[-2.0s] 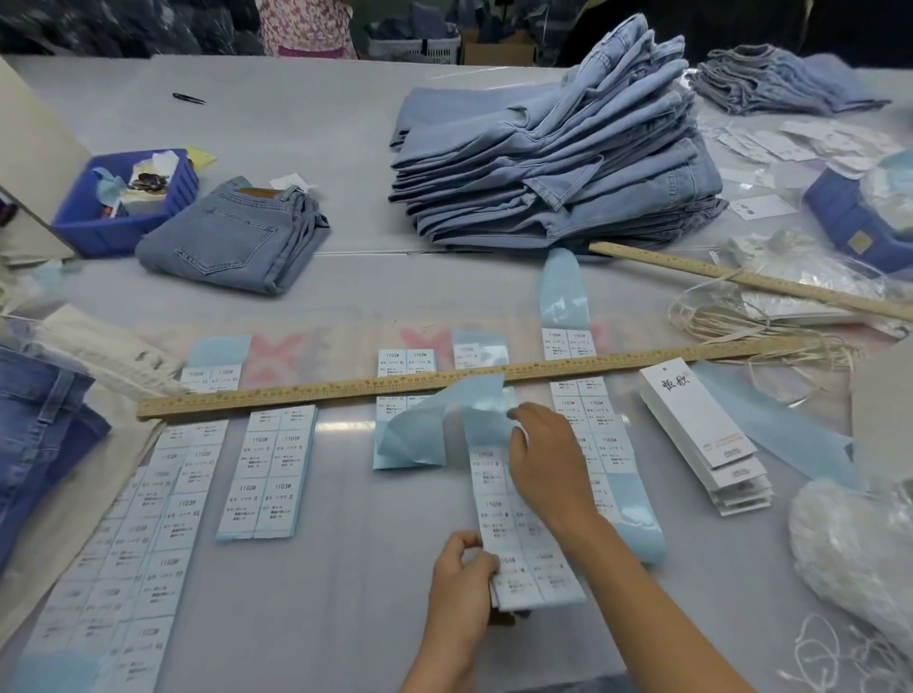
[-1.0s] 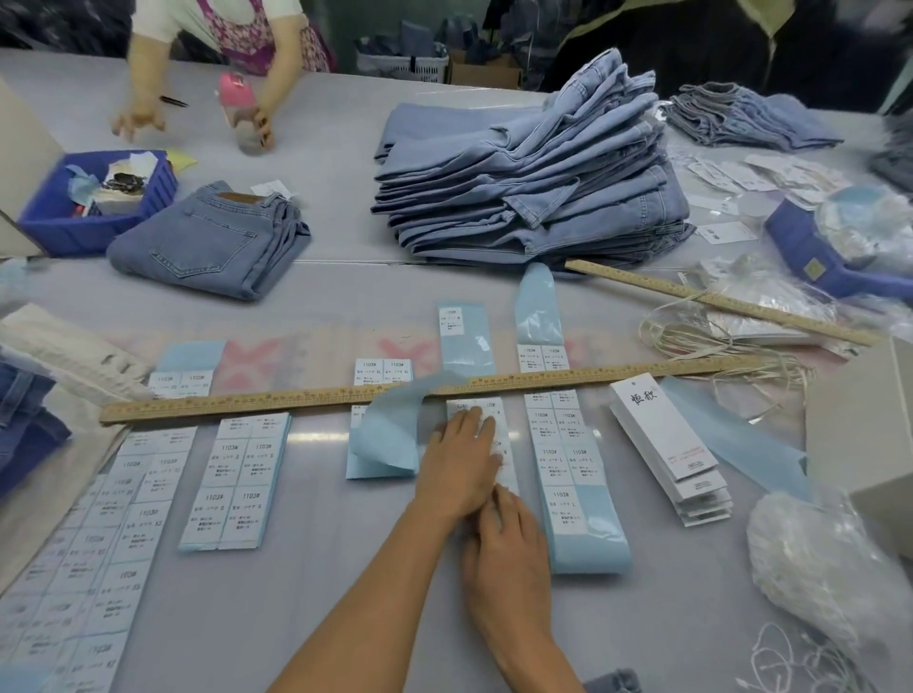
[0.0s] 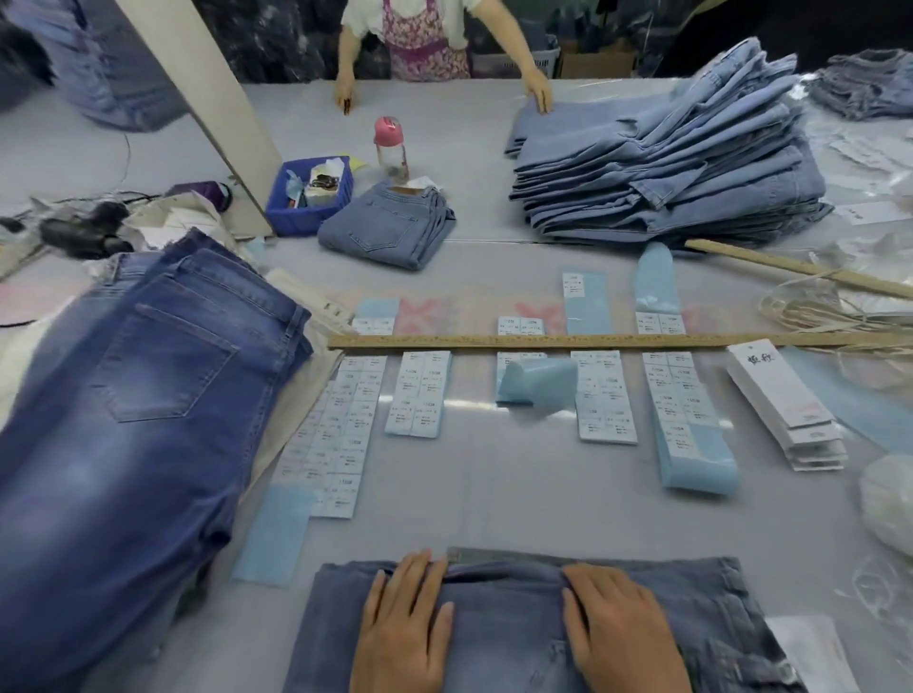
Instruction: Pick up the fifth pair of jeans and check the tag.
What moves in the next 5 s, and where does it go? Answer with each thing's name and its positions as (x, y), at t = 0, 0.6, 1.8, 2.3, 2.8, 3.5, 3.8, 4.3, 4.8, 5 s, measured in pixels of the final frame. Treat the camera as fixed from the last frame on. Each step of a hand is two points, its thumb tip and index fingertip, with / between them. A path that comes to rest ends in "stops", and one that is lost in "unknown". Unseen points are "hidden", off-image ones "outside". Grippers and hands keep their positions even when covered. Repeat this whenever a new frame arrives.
dark blue jeans: (128, 443) (128, 443) (555, 496) outside outside outside outside outside outside outside
left hand: (453, 599)/(452, 577) outside (337, 449)/(370, 447) (388, 681)/outside (395, 672)/outside outside/(368, 642) (349, 632)/(341, 575) outside/(528, 636) outside outside
right hand: (577, 585)/(572, 588) (586, 609)/(584, 590) unknown

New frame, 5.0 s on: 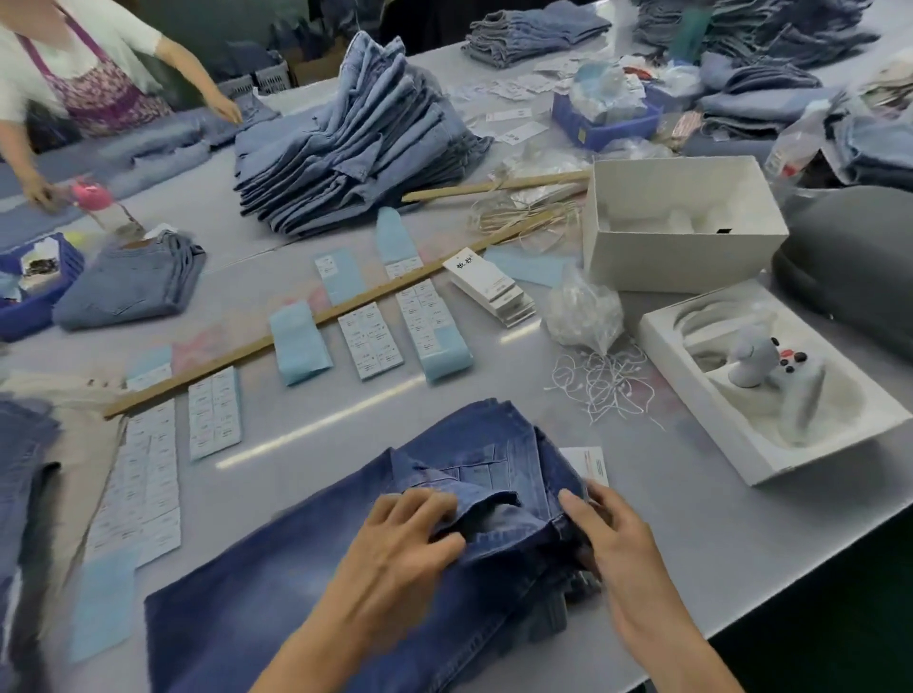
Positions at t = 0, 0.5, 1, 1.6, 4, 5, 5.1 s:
dark blue jeans: (364, 572) (372, 602) (370, 594) (336, 606) hidden hidden hidden
label strip with long bare blue backing: (300, 343) (300, 343) (300, 343) (300, 343) (278, 362) (324, 392) (325, 393)
left hand: (433, 560)/(440, 562) (487, 492)/(479, 490) (417, 534)/(407, 542) (464, 562)/(447, 512) (238, 476)/(240, 457) (308, 389)/(305, 384) (308, 389)/(304, 384)
right hand: (561, 497)/(555, 484) (570, 568)/(544, 507) (560, 541)/(553, 475) (490, 577)/(488, 611) (283, 362)/(272, 367) (327, 366)/(322, 353) (336, 352)/(333, 342)

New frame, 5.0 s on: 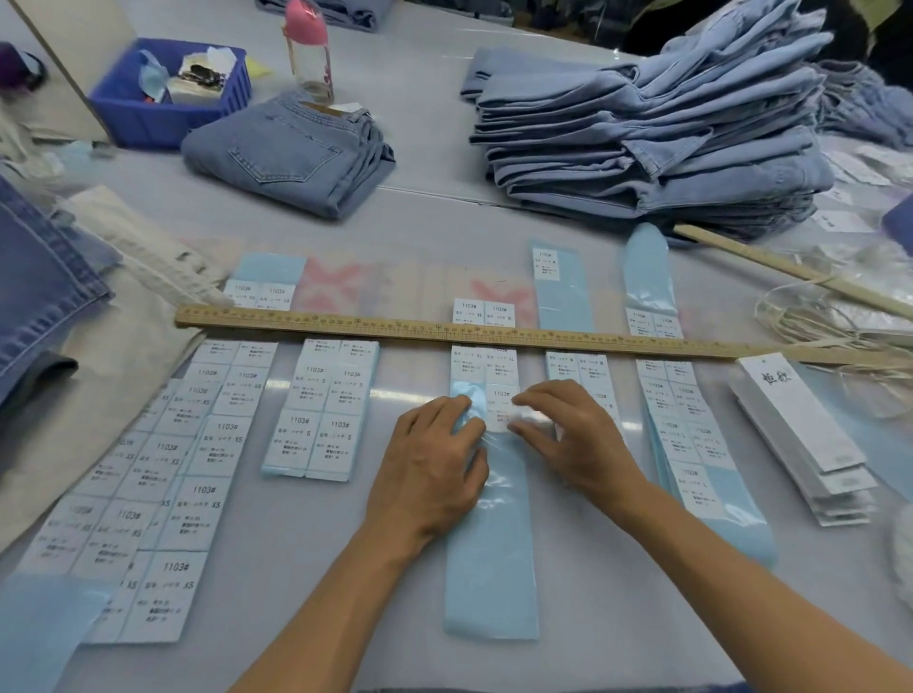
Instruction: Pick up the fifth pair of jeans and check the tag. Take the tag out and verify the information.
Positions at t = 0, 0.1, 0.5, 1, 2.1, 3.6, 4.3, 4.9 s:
folded strip of white labels: (582, 374) (582, 374) (582, 374) (582, 374) (580, 402) (575, 395) (577, 396) (567, 388)
label strip with long bare blue backing: (489, 457) (490, 460) (490, 461) (502, 456) (455, 427) stops
left hand: (479, 448)/(473, 434) (477, 448)/(472, 433) (475, 450)/(474, 430) (477, 446)/(475, 424) (590, 484)/(580, 444) (575, 488)/(573, 465) (572, 490)/(578, 464) (578, 482)/(589, 475)
right hand: (519, 427)/(522, 402) (546, 414)/(552, 399) (601, 430)/(600, 421) (522, 450)/(520, 439) (608, 492)/(613, 454) (599, 491)/(600, 472) (606, 471)/(603, 460) (597, 405)/(588, 387)

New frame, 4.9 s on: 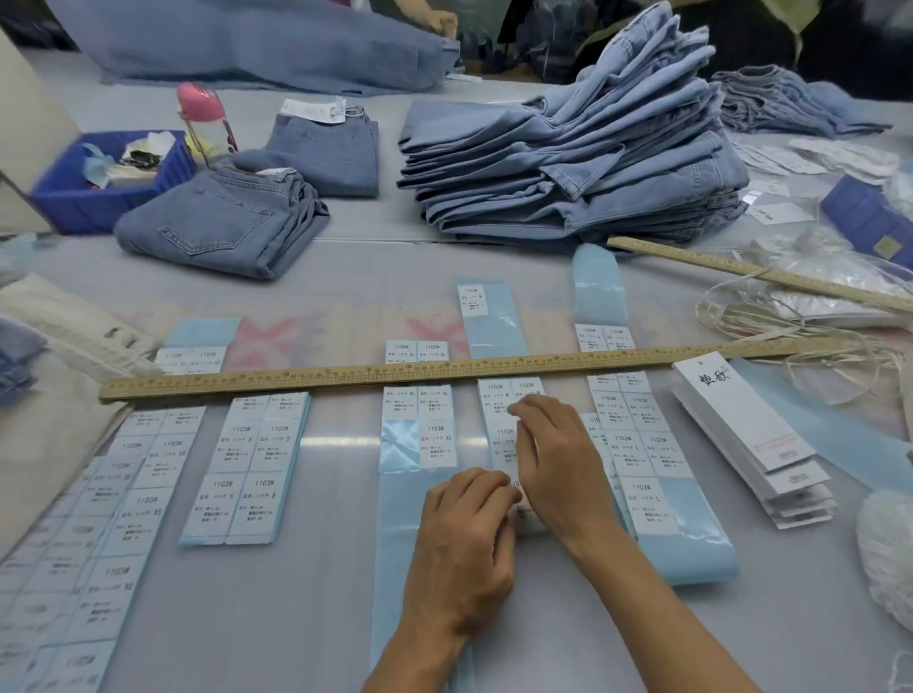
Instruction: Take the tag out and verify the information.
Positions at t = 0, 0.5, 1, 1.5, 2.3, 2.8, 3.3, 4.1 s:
folded strip of white labels: (504, 414) (500, 450) (500, 450) (501, 462) (502, 474) (514, 460) (529, 443) (529, 443)
small white sticker label: (472, 300) (472, 300) (479, 293) (435, 264) (357, 214) (349, 308) (321, 637) outside
left hand: (505, 514)/(520, 505) (482, 498)/(485, 500) (479, 295)/(482, 290) (495, 311)/(475, 318) (344, 211)/(350, 220) (133, 482)/(141, 493) (330, 666)/(355, 666) outside
right hand: (527, 430)/(517, 411) (485, 329)/(480, 332) (503, 339)/(490, 326) (497, 333)/(493, 320) (489, 333)/(488, 314) unknown

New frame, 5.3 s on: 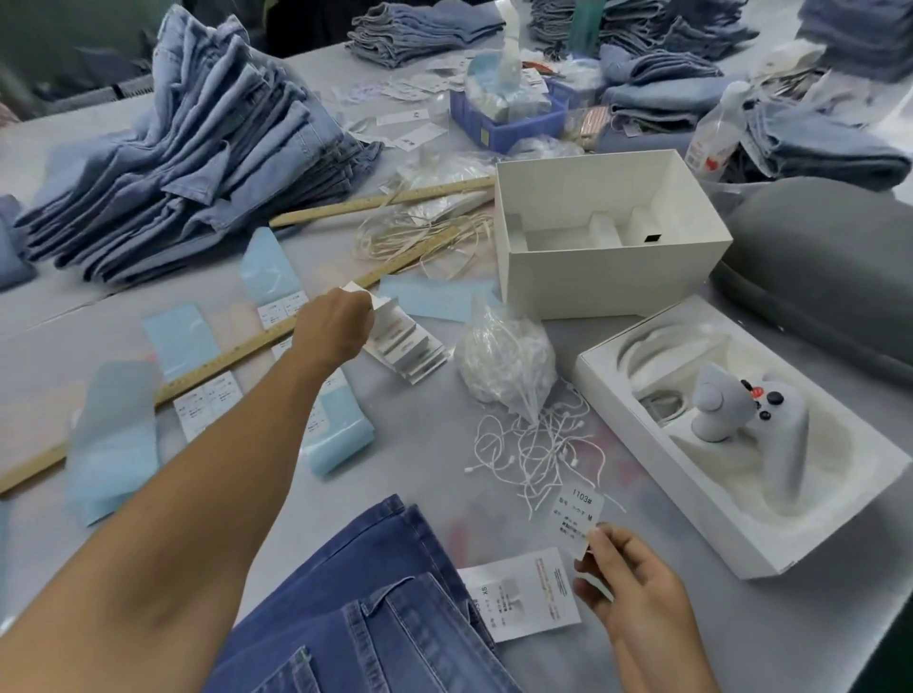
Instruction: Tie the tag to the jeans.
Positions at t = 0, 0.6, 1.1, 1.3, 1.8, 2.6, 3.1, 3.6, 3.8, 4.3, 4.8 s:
small white sticker label: (575, 517) (475, 594) (354, 671) (371, 665) outside outside outside outside outside outside outside
white hang tag with black characters: (377, 309) (360, 666) outside outside outside outside outside outside outside outside outside
thin white tag string: hidden hidden hidden hidden hidden hidden hidden (536, 471) (518, 466) (315, 692) outside
left hand: (359, 312)/(353, 324) (311, 665)/(387, 613) (350, 684)/(332, 692) outside outside/(297, 692) outside (238, 682)/outside (313, 685)/outside (309, 686)/outside outside/(311, 690) outside
right hand: (587, 535)/(584, 541) (494, 621)/(480, 617) outside/(351, 690) outside outside outside (453, 644)/(442, 645) (555, 520)/(543, 519) (519, 499)/(516, 499) outside outside

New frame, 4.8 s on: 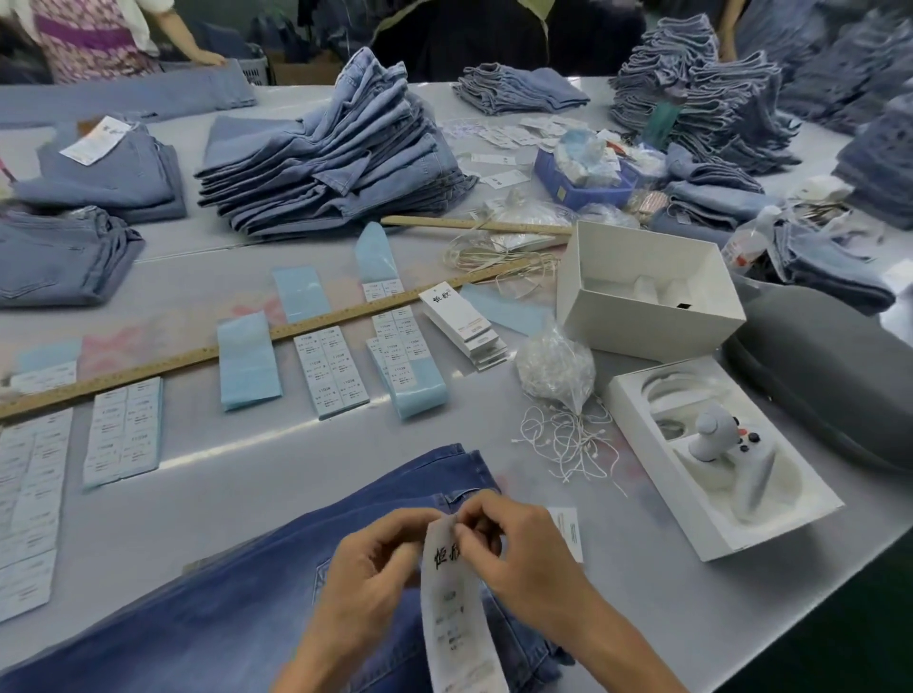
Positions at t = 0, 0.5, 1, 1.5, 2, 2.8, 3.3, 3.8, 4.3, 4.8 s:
dark blue jeans: (271, 614) (271, 614) (271, 614) (271, 614) (295, 599) (310, 605) (364, 625) stops
small white sticker label: (455, 617) (481, 583) hidden hidden hidden hidden hidden hidden (452, 568) (453, 567)
white hang tag with black characters: (456, 614) (481, 572) (640, 463) (618, 649) (586, 571) (576, 567) (470, 422) (416, 436) (454, 560) (454, 565)
thin white tag string: (451, 520) (448, 531) (514, 497) (517, 504) (464, 497) (460, 500) (417, 422) (409, 477) (434, 477) (449, 483)
left hand: (417, 544)/(453, 525) (410, 504)/(418, 521) (506, 494)/(503, 493) (482, 480)/(477, 469) (463, 483)/(461, 481) (456, 496)/(459, 497) (383, 394)/(392, 395) (395, 438)/(403, 443) (368, 436)/(377, 444) (435, 475)/(446, 464)
right hand: (454, 530)/(453, 535) (503, 483)/(498, 452) (526, 502)/(525, 499) (519, 516)/(520, 512) (465, 499)/(464, 507) (460, 499)/(455, 498) (496, 507)/(498, 472) (462, 460)/(452, 449) (528, 496)/(510, 492) (461, 500)/(456, 498)

